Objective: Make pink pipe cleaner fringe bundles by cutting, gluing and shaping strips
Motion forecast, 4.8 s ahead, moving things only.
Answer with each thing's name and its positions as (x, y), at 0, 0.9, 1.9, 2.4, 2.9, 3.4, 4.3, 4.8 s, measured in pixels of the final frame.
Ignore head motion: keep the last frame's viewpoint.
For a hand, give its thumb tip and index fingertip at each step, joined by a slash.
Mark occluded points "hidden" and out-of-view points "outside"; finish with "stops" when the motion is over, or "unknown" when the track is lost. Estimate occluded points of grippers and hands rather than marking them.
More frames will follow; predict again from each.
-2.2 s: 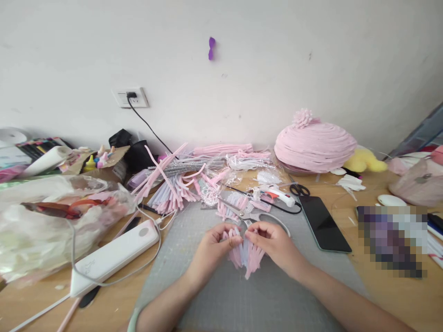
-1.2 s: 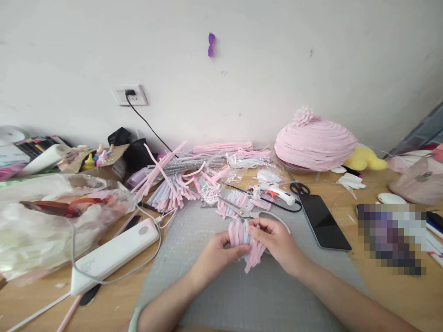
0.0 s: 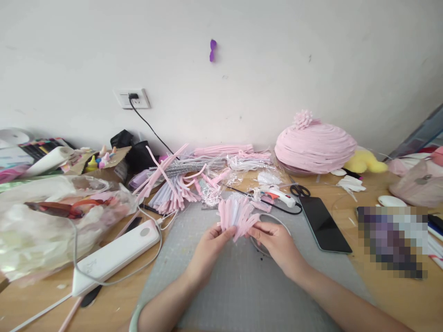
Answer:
pink and pale blue pipe cleaner fringe bundle: (237, 218) (234, 233) (229, 230) (230, 230) (229, 233) (230, 235) (228, 236) (226, 234)
large scissors with gray-white handles: (267, 219) (267, 219) (267, 219) (267, 219) (267, 219) (267, 219) (267, 219) (250, 221)
smartphone with pale green edge: (325, 224) (325, 224) (325, 224) (325, 224) (325, 224) (323, 224) (329, 207) (332, 206)
left hand: (237, 226)/(243, 226) (247, 237)/(248, 239) (234, 231)/(230, 218) (230, 226)/(230, 218) (230, 225)/(234, 220) (231, 226)/(235, 220) (231, 226)/(235, 220) (230, 223)/(232, 216)
right hand: (247, 228)/(244, 236) (246, 239)/(252, 249) (307, 216)/(324, 211) (333, 232)/(332, 228) (341, 235)/(336, 239) (322, 239)/(333, 221) (320, 215)/(336, 204) (265, 240)/(265, 232)

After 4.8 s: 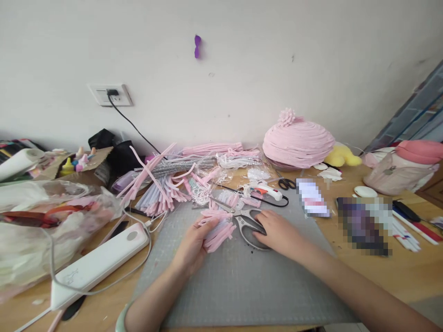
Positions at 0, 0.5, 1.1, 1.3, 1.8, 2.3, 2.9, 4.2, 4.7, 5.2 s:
pink and pale blue pipe cleaner fringe bundle: (217, 231) (201, 214) (206, 180) (210, 182) (213, 183) (214, 185) (215, 183) (223, 189) (214, 181) (215, 181)
large scissors with gray-white handles: (239, 217) (262, 215) (247, 212) (248, 211) (248, 213) (249, 215) (250, 212) (259, 209) (252, 214) (253, 213)
left hand: (220, 220)/(222, 213) (203, 204)/(206, 198) (211, 172)/(211, 165) (216, 174)/(216, 167) (220, 175)/(220, 171) (224, 179)/(221, 172) (224, 179)/(223, 171) (234, 189)/(230, 177) (221, 177)/(218, 167) (224, 179)/(219, 168)
right hand: (255, 233)/(255, 226) (260, 234)/(268, 239) (258, 229)/(237, 228) (261, 228)/(240, 229) (247, 225)/(250, 234) (246, 232)/(254, 238) (249, 220)/(249, 239) (258, 213)/(255, 238) (258, 223)/(243, 232) (258, 227)/(256, 240)

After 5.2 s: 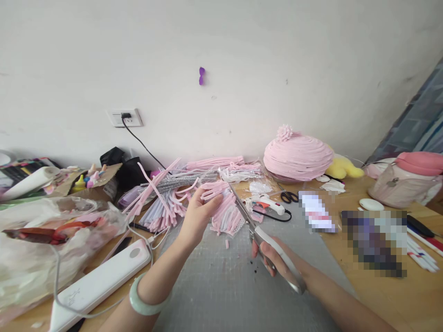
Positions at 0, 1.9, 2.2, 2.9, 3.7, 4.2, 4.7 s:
pink and pale blue pipe cleaner fringe bundle: (217, 196) (224, 207) (228, 212) (232, 214) (239, 266) stops
large scissors with gray-white handles: (254, 229) hidden (256, 230) (268, 220) (258, 220) stops
left hand: (225, 195)/(221, 183) (231, 197)/(228, 201) (234, 201)/(232, 204) (233, 200)/(233, 203) (241, 284)/(257, 284) (244, 266)/(239, 268) (241, 262)/(238, 265)

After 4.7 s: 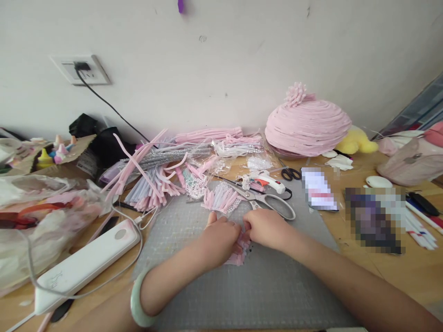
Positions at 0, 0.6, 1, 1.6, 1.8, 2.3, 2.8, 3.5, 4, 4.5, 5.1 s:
left hand: (236, 242)/(233, 244) (219, 247)/(242, 246) (224, 256)/(236, 256) (223, 240)/(233, 234) (223, 231)/(221, 234) (225, 231)/(226, 236) (224, 233)/(225, 239) (231, 248)/(232, 249) (240, 258)/(235, 248) (243, 263)/(235, 246) (227, 240)/(230, 240)
right hand: (253, 232)/(248, 234) (245, 245)/(251, 236) (250, 236)/(250, 235) (246, 240)/(250, 235) (257, 234)/(262, 236) (386, 218)/(372, 217) (332, 224)/(325, 225) (234, 254)/(229, 253) (235, 274)/(241, 272) (240, 270)/(248, 278) (240, 259)/(245, 262)

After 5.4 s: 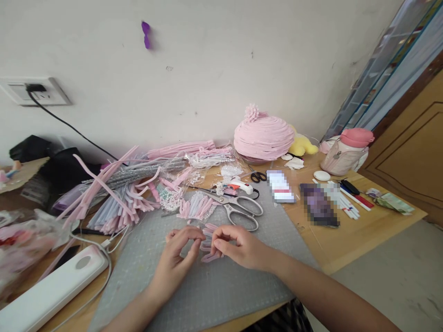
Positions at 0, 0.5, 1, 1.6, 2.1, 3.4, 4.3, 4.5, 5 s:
pink and pale blue pipe cleaner fringe bundle: (209, 243) (209, 243) (209, 243) (215, 241) (214, 236) (206, 234) (207, 242) stops
left hand: (200, 239)/(204, 243) (198, 241)/(200, 250) (199, 243)/(200, 246) (211, 252)/(213, 249) (213, 251)/(220, 249) (191, 256)/(211, 251) (207, 232)/(204, 222) stops
right hand: (215, 243)/(214, 252) (211, 247)/(218, 249) (210, 251)/(218, 248) (228, 230)/(227, 231) (234, 227)/(235, 227) (226, 221)/(224, 243) (262, 206)/(256, 211) (315, 192)/(311, 194) (316, 188)/(307, 192)

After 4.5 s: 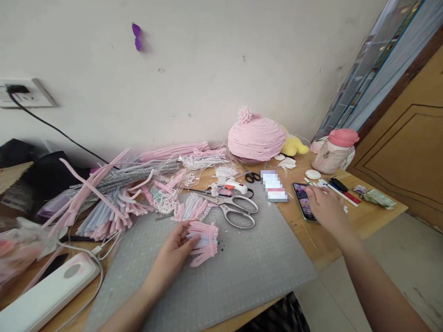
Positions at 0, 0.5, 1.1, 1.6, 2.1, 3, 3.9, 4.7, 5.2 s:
pink and pale blue pipe cleaner fringe bundle: (203, 243) (203, 241) (203, 245) (204, 245) (204, 245) (200, 250) (199, 251) (197, 252) (192, 231)
long pink pipe cleaner: (90, 186) (90, 186) (90, 186) (90, 186) (90, 186) (90, 186) (65, 160) (211, 181) (215, 189)
left hand: (201, 232)/(198, 224) (200, 233)/(197, 225) (203, 235)/(198, 232) (204, 235)/(200, 233) (204, 235)/(199, 232) (189, 237)/(193, 231) (187, 236)/(190, 226) (200, 248)/(197, 243) (181, 221)/(199, 225)
right hand: (307, 190)/(303, 192) (307, 186)/(300, 190) (256, 208)/(251, 212) (320, 201)/(310, 199) (325, 197)/(315, 197) (187, 203)/(187, 208) (115, 191)/(121, 199) (200, 236)/(209, 240) (202, 224)/(206, 231)

